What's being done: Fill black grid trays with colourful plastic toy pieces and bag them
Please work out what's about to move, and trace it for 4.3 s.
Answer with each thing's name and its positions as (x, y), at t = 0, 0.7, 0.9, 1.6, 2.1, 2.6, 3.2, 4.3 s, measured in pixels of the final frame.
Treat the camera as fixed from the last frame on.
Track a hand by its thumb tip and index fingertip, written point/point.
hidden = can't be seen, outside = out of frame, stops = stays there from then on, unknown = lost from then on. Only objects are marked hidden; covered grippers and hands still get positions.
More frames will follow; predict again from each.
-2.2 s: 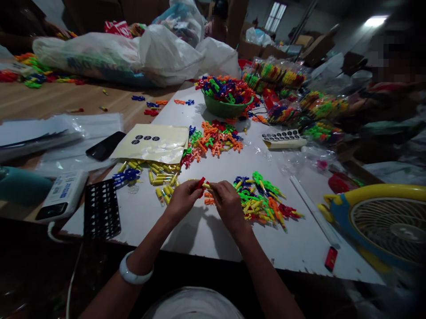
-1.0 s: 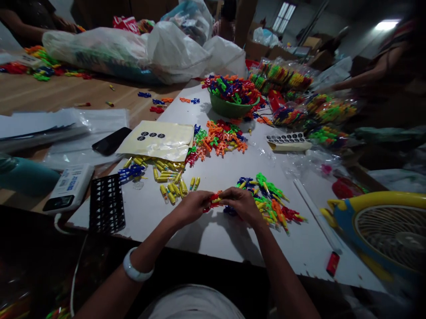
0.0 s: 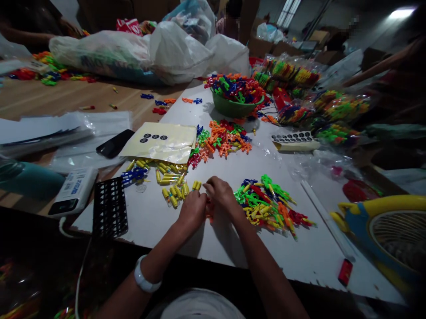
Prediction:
orange toy figure: (209, 211) (185, 199) (192, 197) (201, 199) (212, 195) (233, 196) stops
yellow plastic pen tip: (195, 185) (209, 186) (207, 204) (211, 207) (230, 203) hidden hidden hidden
yellow plastic pen tip: (198, 186) (216, 185) (215, 204) hidden hidden (215, 195) (214, 197) (209, 206)
red toy figure: hidden hidden hidden hidden hidden hidden (203, 177) (204, 194)
left hand: (204, 204)/(206, 202) (190, 200)/(187, 195) (196, 197)/(193, 195) (198, 204)/(197, 199) (207, 198)/(207, 193) (200, 173)/(201, 169) (209, 180)/(205, 177) (204, 193)/(200, 190)
right hand: (206, 184)/(206, 186) (211, 191)/(212, 190) (211, 208)/(213, 211) (214, 211)/(209, 211) (232, 208)/(230, 209) (214, 198)/(210, 196) (215, 201)/(211, 201) (209, 208)/(204, 211)

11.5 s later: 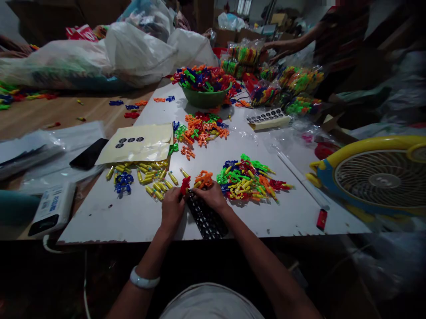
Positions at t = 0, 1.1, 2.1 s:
left hand: (187, 192)/(188, 191) (204, 167)/(203, 167) (202, 166)/(204, 166)
right hand: (195, 188)/(198, 188) (244, 170)/(244, 168) (257, 178)/(250, 178)

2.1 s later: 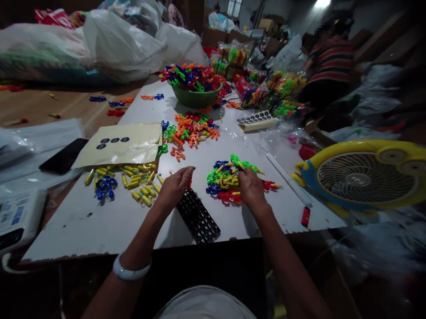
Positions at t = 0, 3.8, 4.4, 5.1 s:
left hand: (194, 169)/(195, 169) (198, 174)/(194, 172) (192, 173)/(192, 170) (203, 176)/(196, 166)
right hand: (248, 180)/(241, 180) (192, 187)/(191, 182) (188, 197)/(189, 197) (243, 195)/(236, 194)

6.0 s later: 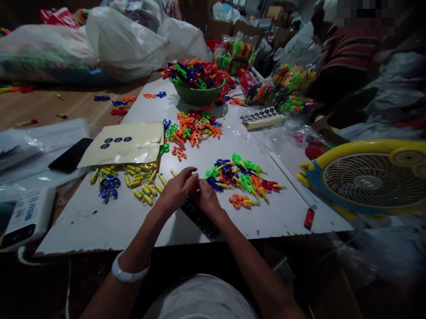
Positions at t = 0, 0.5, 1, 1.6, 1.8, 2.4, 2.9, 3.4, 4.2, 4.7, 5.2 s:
bunch of blue toy figures: (214, 183) (214, 183) (188, 201) (185, 203) (189, 192) (181, 199) hidden hidden hidden hidden hidden
right hand: (193, 190)/(190, 187) (228, 186)/(223, 187) (185, 210)/(186, 202) (187, 211)/(188, 205) (193, 203)/(199, 195) (184, 205)/(187, 201) (183, 206)/(182, 199) (236, 183)/(235, 181) (197, 193)/(192, 191) (210, 184)/(211, 189) (192, 189)/(189, 184)

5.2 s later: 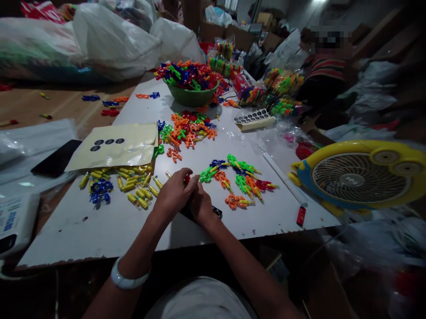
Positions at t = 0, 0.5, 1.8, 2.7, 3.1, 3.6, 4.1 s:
bunch of green toy figures: (242, 184) (242, 184) (242, 184) (242, 184) (235, 170) (198, 183) hidden
left hand: (198, 175)/(194, 173) (196, 174)/(198, 174) (206, 183)/(200, 171) (200, 183)/(198, 175) (201, 182)/(201, 171) (203, 183)/(202, 171) (201, 182)/(201, 179)
right hand: (189, 190)/(186, 186) (216, 170)/(212, 172) (231, 193)/(234, 194) (248, 191)/(246, 192) (224, 186)/(227, 183) (194, 190)/(191, 192) (220, 167)/(219, 168)

